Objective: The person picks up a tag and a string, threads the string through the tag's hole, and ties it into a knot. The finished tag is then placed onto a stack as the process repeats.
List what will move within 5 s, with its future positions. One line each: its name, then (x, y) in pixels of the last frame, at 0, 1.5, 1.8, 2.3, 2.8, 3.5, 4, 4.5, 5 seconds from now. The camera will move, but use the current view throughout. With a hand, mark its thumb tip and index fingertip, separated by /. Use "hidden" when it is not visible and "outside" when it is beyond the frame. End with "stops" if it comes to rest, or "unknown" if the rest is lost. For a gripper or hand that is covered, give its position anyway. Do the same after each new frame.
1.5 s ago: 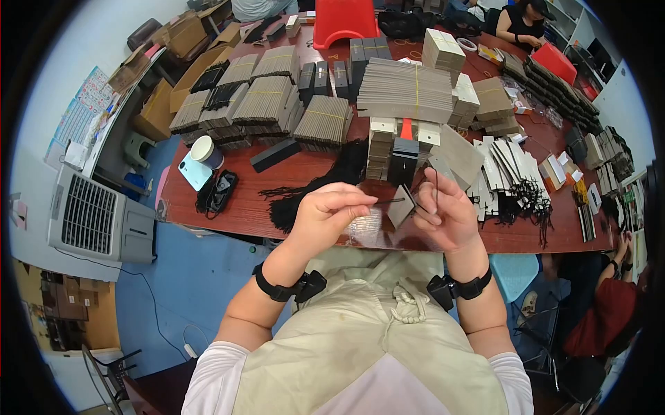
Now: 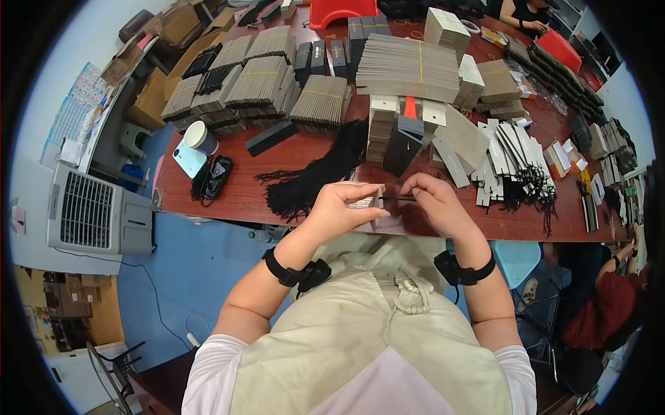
grey paper tag with black string loop: (378, 195) (456, 194) (540, 159) hidden hidden hidden hidden hidden hidden
black string: hidden hidden hidden hidden (379, 197) (382, 225) (386, 207) (385, 201) (372, 208)
left hand: (376, 214)/(379, 187) (368, 207)/(365, 199) (346, 191)/(343, 186) (356, 185)/(351, 179) (369, 176)/(370, 169) (385, 198)/(372, 221) (369, 162)/(379, 168) (370, 190)/(377, 207) (365, 176)/(372, 179)
right hand: (415, 190)/(407, 193) (491, 193)/(491, 200) (541, 164)/(549, 165) (433, 196)/(434, 192) (390, 217)/(393, 211) (405, 232)/(401, 231) (391, 250)/(390, 248) (409, 187)/(402, 194) (367, 238)/(367, 240)

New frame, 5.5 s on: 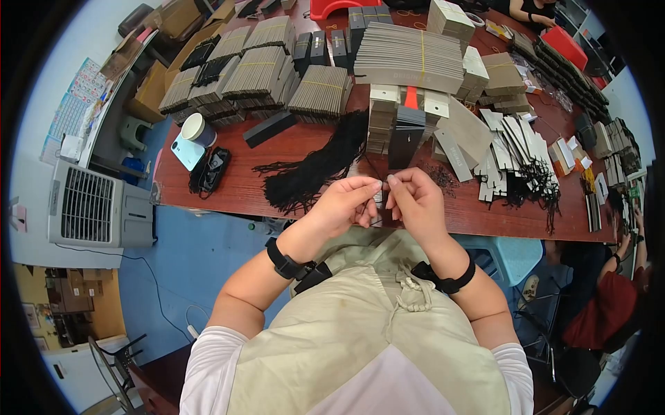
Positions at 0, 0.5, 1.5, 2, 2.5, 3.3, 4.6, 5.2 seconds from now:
black string: (382, 190) (370, 199) (364, 203) (382, 194) (374, 209) (385, 194) (394, 197) (395, 199)
small black safety pin: hidden hidden hidden hidden hidden (415, 183) (399, 194) (399, 197)
left hand: (373, 184)/(381, 189) (370, 184)/(375, 185) (364, 184)/(366, 183) (375, 197)/(378, 195) (380, 200)/(382, 201) (379, 196)/(379, 194) (391, 200)/(393, 199) (392, 202)/(393, 205)
right hand: (393, 180)/(390, 182) (374, 209)/(375, 207) (370, 213)/(371, 206) (390, 194)/(388, 190) (408, 187)/(406, 185) (420, 188)/(420, 183) (403, 196)/(401, 192) (402, 201)/(396, 192)

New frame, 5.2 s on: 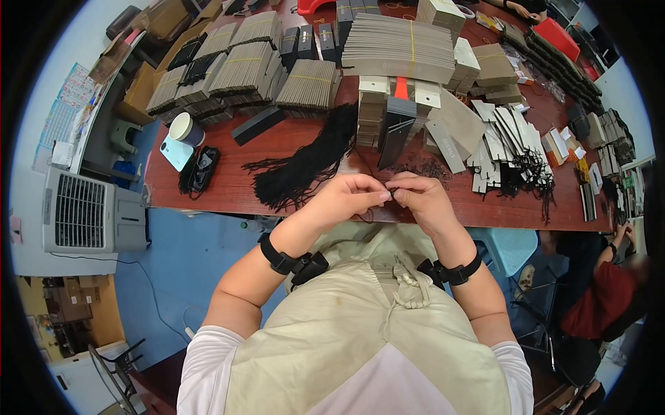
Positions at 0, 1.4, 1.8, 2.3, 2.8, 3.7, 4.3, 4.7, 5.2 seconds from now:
left hand: (384, 196)/(386, 199) (382, 189)/(382, 187) (383, 188)/(383, 187) (379, 197)/(383, 191) (379, 197)/(382, 187) (382, 201)/(385, 196) (379, 199)/(382, 185) (381, 196)/(382, 190) (383, 189)/(387, 187)
right hand: (395, 195)/(388, 186) (392, 190)/(395, 183) (398, 188)/(400, 185) (397, 188)/(400, 187) (399, 188)/(400, 188) (395, 193)/(398, 194) (400, 187)/(404, 184) (393, 185)/(399, 185) (395, 192)/(403, 190)

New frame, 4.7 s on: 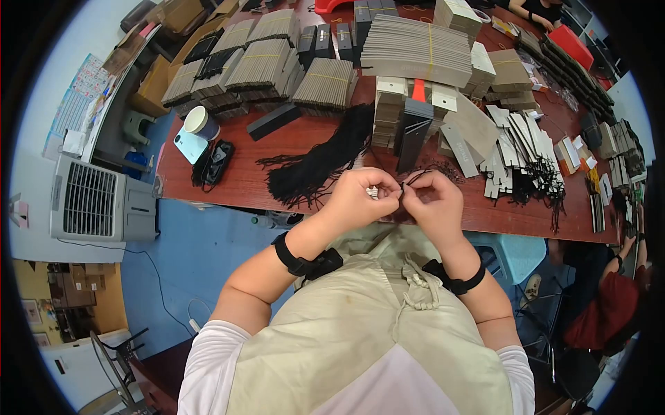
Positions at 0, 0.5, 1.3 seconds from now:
black string: (406, 184) (407, 186) (402, 200)
right hand: (407, 187)/(413, 186) (409, 193)/(416, 192) (410, 203)/(410, 199)

